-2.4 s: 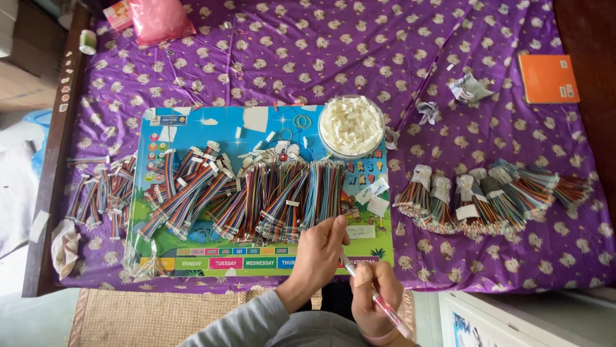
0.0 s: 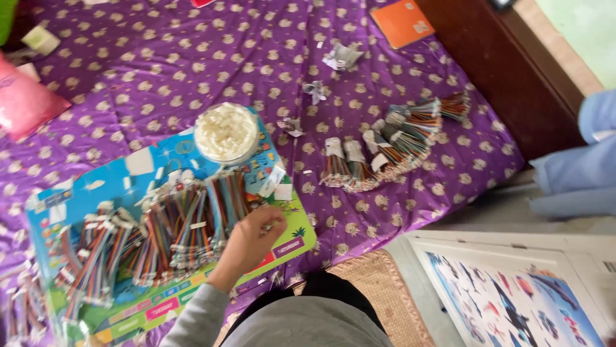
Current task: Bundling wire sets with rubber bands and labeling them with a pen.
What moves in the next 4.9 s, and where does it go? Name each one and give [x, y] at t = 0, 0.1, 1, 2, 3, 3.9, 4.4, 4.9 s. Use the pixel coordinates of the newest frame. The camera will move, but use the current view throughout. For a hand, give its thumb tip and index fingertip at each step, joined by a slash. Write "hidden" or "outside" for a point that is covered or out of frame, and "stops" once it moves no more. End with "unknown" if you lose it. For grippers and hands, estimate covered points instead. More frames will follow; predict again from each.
left hand: [286, 228]/[286, 224] [286, 231]/[289, 231] [292, 243]/[280, 264] [285, 231]/[284, 211] [284, 235]/[285, 225] stops

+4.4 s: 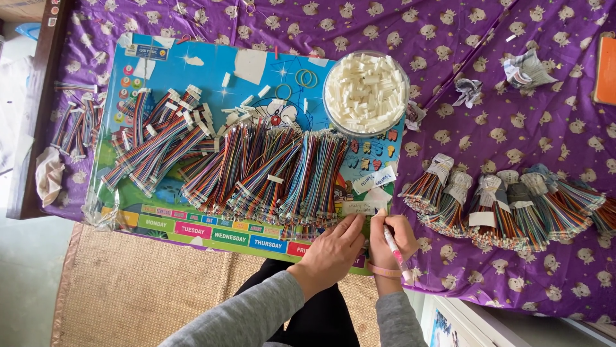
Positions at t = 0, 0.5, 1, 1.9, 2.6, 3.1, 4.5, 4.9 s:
pink and white pen: [395, 249] [406, 253] [403, 252] [404, 249] [410, 240] [402, 246] [401, 235] [402, 233]
paper label strip with faint writing: [360, 208] [360, 208] [360, 208] [360, 208] [369, 190] stops
left hand: [355, 246]/[362, 235] [354, 247]/[360, 237] [354, 247]/[360, 238] [361, 245]/[364, 233] [360, 222]/[362, 212] [356, 228]/[359, 219] [361, 229]/[358, 225] [362, 229]/[358, 223]
right hand: [382, 209]/[382, 225] [384, 215]/[389, 221] [391, 212]/[390, 227] [393, 210]/[393, 223] [400, 201]/[395, 217] [395, 208]/[391, 222] [390, 199]/[388, 214] [393, 200]/[390, 215]

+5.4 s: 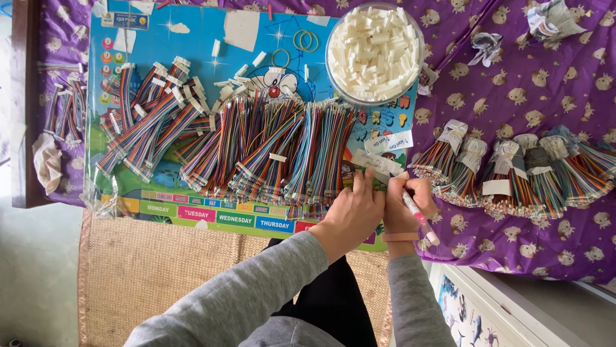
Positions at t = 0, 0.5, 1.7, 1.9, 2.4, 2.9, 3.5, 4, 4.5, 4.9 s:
pink and white pen: [416, 212] [415, 213] [440, 215] [397, 245] [348, 98] [319, 12] [331, 39] [321, 45] stops
white paper label with bold blue writing: [389, 143] [389, 143] [389, 143] [389, 143] [389, 143] [391, 144] [383, 114] [377, 117] stops
paper label strip with faint writing: [375, 163] [375, 165] [378, 172] [378, 172] [378, 172] [378, 172] [378, 172] [377, 173] [430, 60] [378, 22]
left hand: [371, 205]/[369, 199] [371, 205]/[369, 197] [381, 236]/[368, 232] [366, 275]/[351, 274] [332, 294]/[280, 282] [311, 38]/[309, 43] [312, 73]/[311, 62] [313, 106]/[314, 97] [281, 178]/[280, 168] [278, 197]/[277, 188]
right hand: [407, 177]/[403, 193] [405, 175]/[401, 191] [390, 212]/[402, 230] [370, 248]/[365, 256] [343, 278]/[322, 273] [411, 150]/[417, 143] [404, 123]/[407, 120] [400, 182]/[403, 178] [428, 69]/[428, 76] [403, 37]/[405, 42]

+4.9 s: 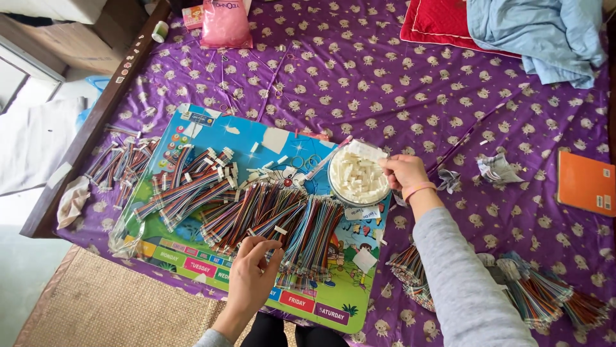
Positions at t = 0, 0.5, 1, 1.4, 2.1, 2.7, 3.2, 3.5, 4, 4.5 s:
bunch of colored wire sets with white connectors: [188, 185] [188, 185] [188, 185] [198, 179] [180, 144] [140, 149] stops
handful of white plastic connectors: hidden hidden hidden [364, 168] [369, 191] [362, 222] [351, 230] [336, 245] [258, 264] [249, 259]
multicolored wire set: hidden hidden hidden hidden hidden hidden hidden hidden [243, 210] [234, 181]
right hand: [381, 163]/[382, 166] [341, 175]/[344, 168] [345, 175]/[347, 175] [357, 154]/[357, 170] [378, 174]/[376, 172] [385, 205]/[368, 208] [366, 206]/[356, 208] [348, 214]/[335, 214] [253, 231]/[243, 245] [231, 237]/[232, 236]

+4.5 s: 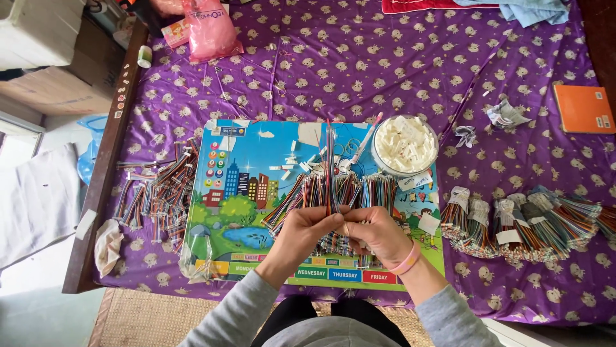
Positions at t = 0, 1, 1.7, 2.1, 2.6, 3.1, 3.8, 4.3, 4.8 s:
handful of white plastic connectors: [360, 242] [375, 217] [365, 220] [359, 226] [354, 214] [358, 211] [369, 223] [381, 229] [381, 232]
multicolored wire set: [330, 173] [328, 237] [322, 242] [317, 251] [303, 228] [316, 224] [301, 227] [294, 232] [292, 234]
left hand: [343, 209]/[347, 223] [347, 199]/[342, 216] [348, 214]/[331, 235] [347, 222]/[336, 240] [327, 203]/[331, 204] [338, 203]/[341, 207] [337, 212]/[340, 214] [334, 225]/[335, 227] [333, 229]/[334, 230]
right hand: [337, 226]/[333, 227] [349, 191]/[342, 198] [339, 194]/[329, 195] [326, 203]/[317, 202] [352, 189]/[331, 187] [343, 185]/[340, 185] [348, 207]/[339, 204] [355, 214]/[345, 207] [356, 219]/[346, 211]

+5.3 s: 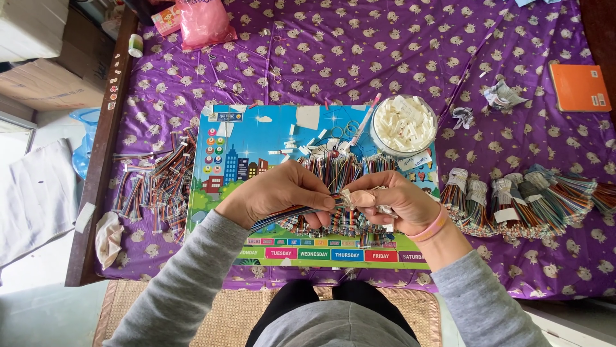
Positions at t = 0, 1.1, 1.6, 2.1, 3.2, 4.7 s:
handful of white plastic connectors: [383, 210] [382, 208] [384, 210] [379, 211] [372, 216] [361, 222]
multicolored wire set: [294, 213] [293, 208] [293, 210] [293, 212] [295, 224] [245, 193]
left hand: [335, 207]/[337, 208] [333, 203]/[335, 204] [335, 205]/[336, 206] [334, 208]/[335, 213] [336, 219]/[336, 225] [275, 203]/[271, 204]
right hand: [356, 200]/[347, 191] [355, 195]/[345, 188] [354, 199]/[344, 189] [352, 202]/[343, 194] [346, 213]/[341, 211] [345, 194]/[334, 201]

